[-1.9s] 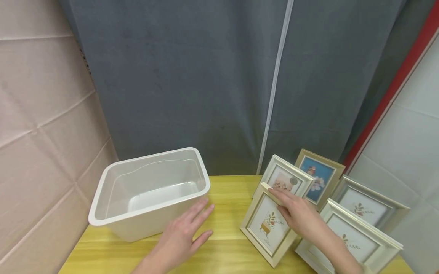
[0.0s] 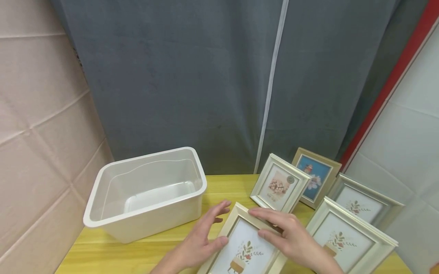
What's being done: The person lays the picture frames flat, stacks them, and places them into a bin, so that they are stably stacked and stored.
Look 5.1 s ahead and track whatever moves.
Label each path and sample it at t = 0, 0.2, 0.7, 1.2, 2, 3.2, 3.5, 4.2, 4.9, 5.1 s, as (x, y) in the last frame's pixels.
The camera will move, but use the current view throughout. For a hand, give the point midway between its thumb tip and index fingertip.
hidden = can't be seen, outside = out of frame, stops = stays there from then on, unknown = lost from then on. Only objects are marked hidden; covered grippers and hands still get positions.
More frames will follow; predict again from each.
beige picture frame with deer print: (243, 253) (242, 252) (241, 250) (241, 247) (244, 244) (237, 248) (234, 251) (230, 256) (228, 260) (228, 261)
left hand: (228, 221) (228, 223) (227, 226) (227, 228) (220, 231) (210, 232) (208, 230) (210, 235) stops
right hand: (254, 225) (253, 225) (254, 223) (257, 221) (265, 219) (266, 230) (263, 236) (261, 244) (259, 253) (259, 253)

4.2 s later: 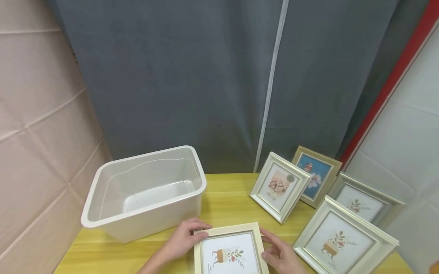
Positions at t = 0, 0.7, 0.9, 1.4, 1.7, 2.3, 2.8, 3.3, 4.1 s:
right hand: (261, 243) (259, 252) (259, 253) (261, 252) (260, 253) (260, 252) (265, 245) (289, 229) (348, 213)

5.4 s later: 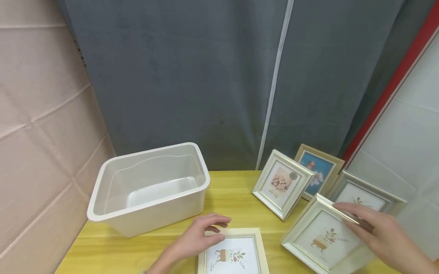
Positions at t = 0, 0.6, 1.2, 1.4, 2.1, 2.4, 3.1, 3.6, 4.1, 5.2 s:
white picture frame with deer print: (328, 239) (285, 239) (263, 248) (260, 251) (257, 253) (258, 250) (249, 240) (237, 242) (230, 247) (233, 250)
left hand: (228, 232) (243, 225) (249, 225) (251, 225) (251, 228) (248, 232) (223, 226) (215, 217) (213, 223) (215, 227)
right hand: (340, 220) (316, 219) (291, 225) (287, 226) (284, 226) (288, 222) (280, 218) (268, 226) (262, 238) (265, 247)

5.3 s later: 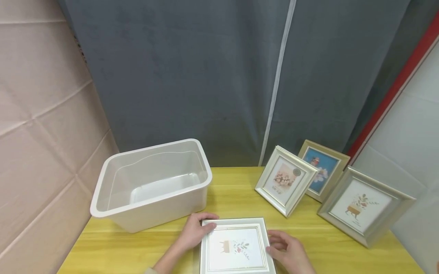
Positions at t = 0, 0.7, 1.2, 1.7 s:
right hand: (268, 244) (267, 246) (276, 233) (296, 189)

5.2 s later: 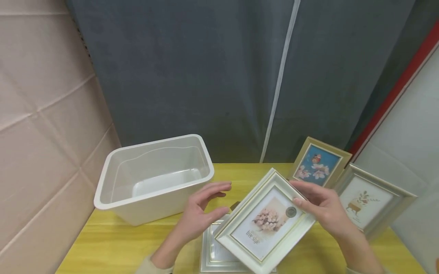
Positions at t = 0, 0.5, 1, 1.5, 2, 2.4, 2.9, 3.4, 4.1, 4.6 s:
white picture frame with pink flower print: hidden (257, 230) (254, 233) (256, 232) (260, 229) (260, 227) (252, 226) (240, 230) (235, 237) (236, 237)

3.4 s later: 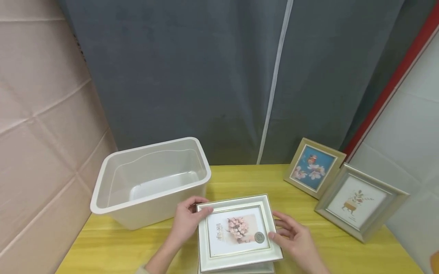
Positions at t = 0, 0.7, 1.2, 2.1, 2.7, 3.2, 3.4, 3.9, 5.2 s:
right hand: (272, 225) (266, 236) (266, 236) (268, 239) (270, 235) (301, 212) (322, 200) (362, 170) (368, 179)

